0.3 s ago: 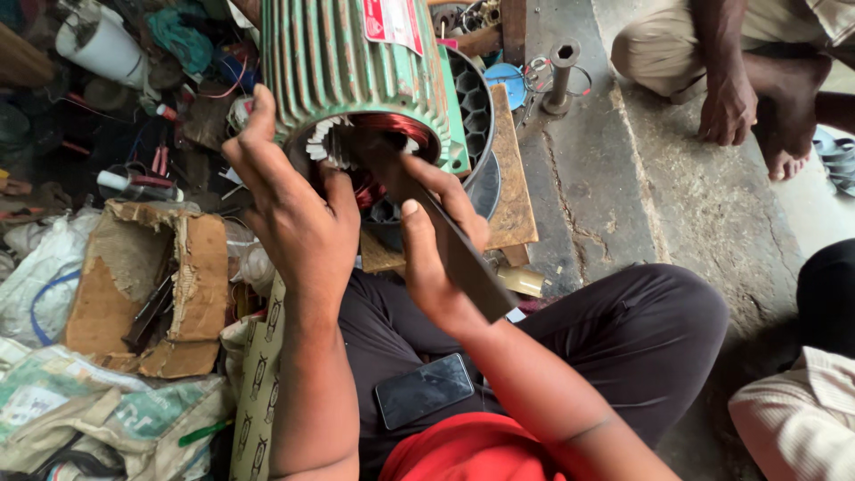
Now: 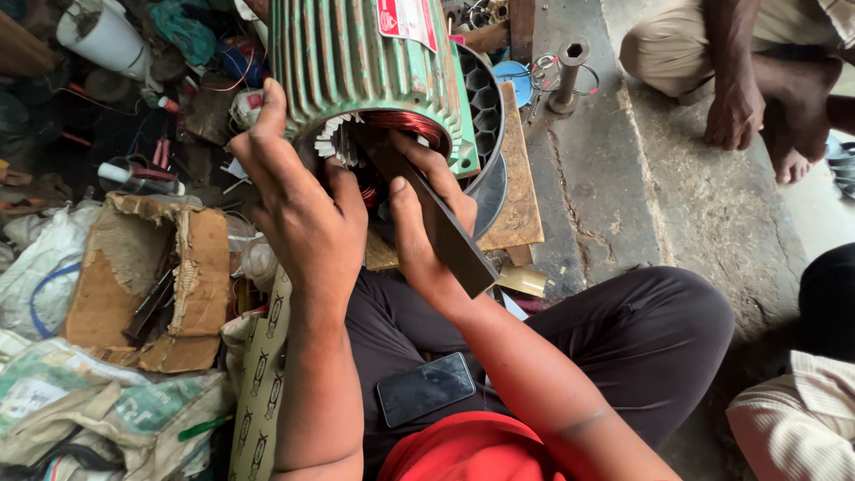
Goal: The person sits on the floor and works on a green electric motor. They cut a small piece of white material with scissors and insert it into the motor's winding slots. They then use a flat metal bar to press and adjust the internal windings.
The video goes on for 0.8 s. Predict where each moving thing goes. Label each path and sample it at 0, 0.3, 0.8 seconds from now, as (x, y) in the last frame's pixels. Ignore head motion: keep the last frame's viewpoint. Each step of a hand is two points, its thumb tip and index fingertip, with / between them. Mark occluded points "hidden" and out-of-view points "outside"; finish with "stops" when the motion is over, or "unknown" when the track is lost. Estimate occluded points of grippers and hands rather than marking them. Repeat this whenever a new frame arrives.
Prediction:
right hand: (401, 182)/(403, 139) (403, 181)/(401, 139) (420, 207)/(411, 167)

